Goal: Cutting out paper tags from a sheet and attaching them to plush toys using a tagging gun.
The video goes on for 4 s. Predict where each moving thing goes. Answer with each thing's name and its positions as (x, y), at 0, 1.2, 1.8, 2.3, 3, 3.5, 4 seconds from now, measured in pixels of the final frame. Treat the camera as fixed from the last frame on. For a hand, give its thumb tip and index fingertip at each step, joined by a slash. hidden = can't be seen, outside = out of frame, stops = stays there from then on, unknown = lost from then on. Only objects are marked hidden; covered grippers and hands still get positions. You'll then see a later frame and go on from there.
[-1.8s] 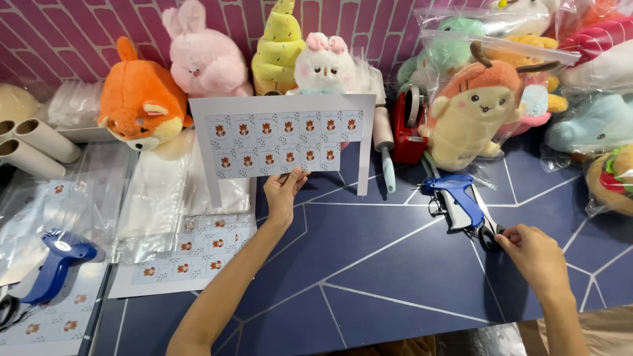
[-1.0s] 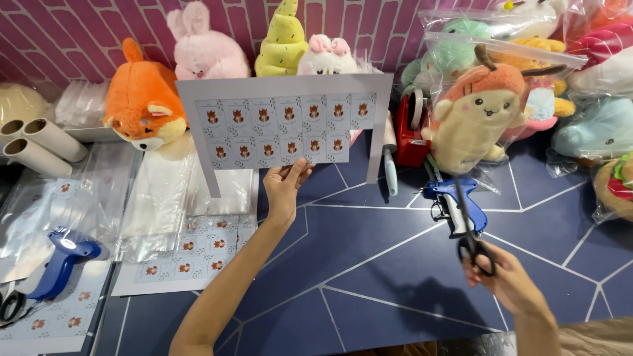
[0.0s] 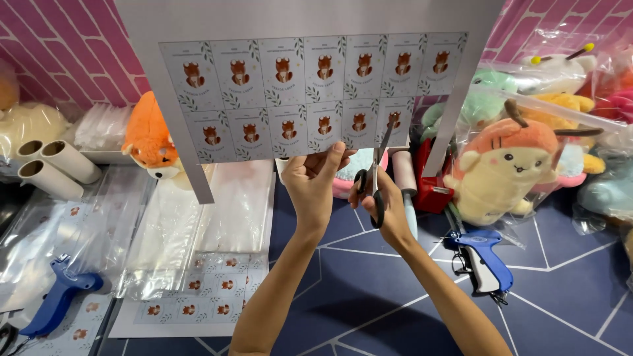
printed sheet of bear tags: (315, 87) (315, 92) (319, 91) (320, 93) (318, 103) stops
right hand: (361, 200)/(357, 189) (363, 208)/(357, 189) (361, 209)/(354, 188) (372, 205)/(354, 186) (377, 206)/(362, 184) (371, 205)/(365, 190) (370, 199)/(367, 191)

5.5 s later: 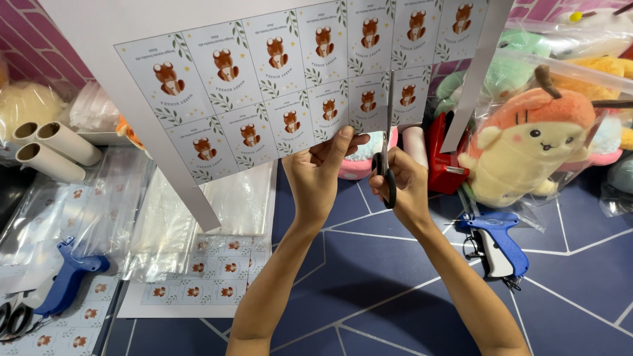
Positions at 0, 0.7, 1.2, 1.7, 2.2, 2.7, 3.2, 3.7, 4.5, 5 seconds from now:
printed sheet of bear tags: (315, 73) (314, 73) (312, 73) (312, 72) (312, 72) (311, 71) (287, 63) (297, 47) (372, 90) (404, 74)
black-handled scissors: (385, 153) (386, 152) (385, 151) (384, 151) (384, 151) (384, 150) (362, 168) (464, 169) (469, 118) (491, 109)
left hand: (352, 129)/(351, 125) (350, 129)/(351, 125) (350, 130)/(351, 127) (350, 129)/(351, 127) (350, 128)/(352, 127) (351, 128)/(356, 132) (331, 120)/(340, 129) (311, 115)/(317, 129) (341, 141)/(324, 113) (363, 140)/(364, 117)
right hand: (366, 176)/(375, 177) (363, 172)/(375, 175) (364, 170)/(377, 176) (363, 171)/(376, 178) (364, 170)/(379, 178) (363, 169)/(380, 177) (348, 187)/(358, 184) (480, 210)/(455, 207) (433, 142)/(446, 136) (440, 122)/(454, 135)

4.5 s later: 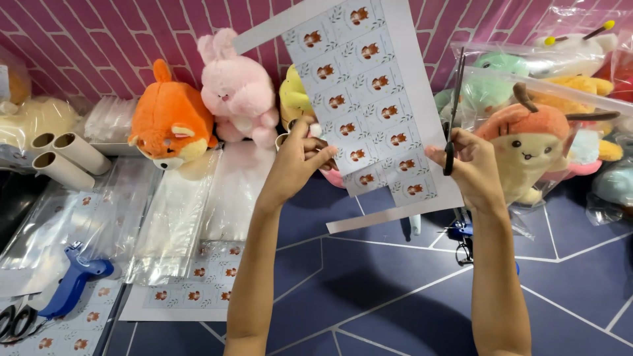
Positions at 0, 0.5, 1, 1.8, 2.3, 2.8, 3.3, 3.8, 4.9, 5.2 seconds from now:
printed sheet of bear tags: (364, 104) (392, 90) (349, 102) (340, 88) (355, 101) (348, 109) (347, 118) (352, 123) (360, 120) (360, 120)
black-handled scissors: (452, 129) (471, 121) (441, 185) (382, 183) (376, 178) (385, 191) (384, 206) (376, 204) stops
left hand: (336, 150)/(322, 125) (357, 149)/(357, 127) (328, 134)/(323, 114) (321, 132)/(314, 112) (334, 139)/(327, 118) (346, 154)/(345, 134) (341, 169)/(346, 153) (345, 178)/(343, 163) stops
right hand: (421, 150)/(432, 145) (426, 133)/(440, 145) (452, 230)/(422, 221) (385, 211)/(380, 219) (374, 197)/(370, 212) (416, 199)/(364, 230) (411, 212)/(366, 248) (395, 217)/(362, 235) (377, 234)/(358, 222) (377, 234)/(358, 224)

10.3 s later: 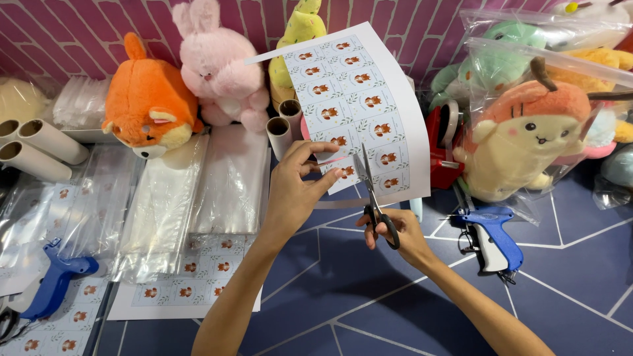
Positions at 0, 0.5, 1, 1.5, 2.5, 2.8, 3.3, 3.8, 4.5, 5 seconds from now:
right hand: (373, 224)/(358, 225) (373, 223)/(361, 224) (371, 222)/(361, 226) (372, 222)/(363, 227) (369, 223)/(367, 234) stops

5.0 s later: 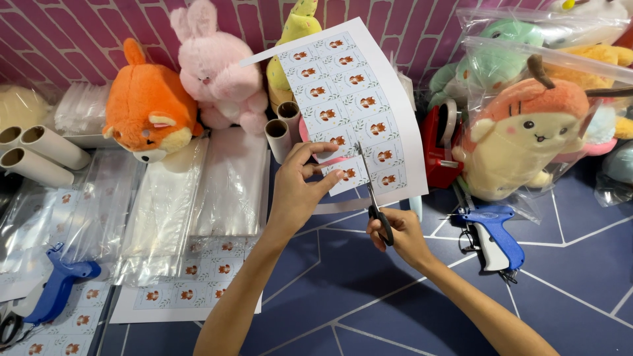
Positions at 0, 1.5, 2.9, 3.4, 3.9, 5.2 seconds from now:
printed sheet of bear tags: (352, 104) (335, 163) (340, 163) (438, 116) (450, 120) (265, 257)
black-handled scissors: (373, 196) (473, 250) (464, 255) stops
small cut-out bear tag: (345, 175) (329, 223) (320, 214) (312, 221) (316, 227) hidden
stack of clear plastic bags: (230, 181) (230, 181) (230, 181) (230, 181) (230, 181) (209, 174)
left hand: (343, 171)/(337, 150) (330, 223)/(323, 198) (319, 214)/(315, 194) (308, 218)/(308, 211) (278, 213)/(273, 200) (202, 205)/(213, 202)
right hand: (367, 220)/(369, 235) (477, 268)/(494, 265) (381, 198)/(385, 194) (466, 181)/(474, 176) (480, 181)/(489, 184) (312, 257)/(312, 252)

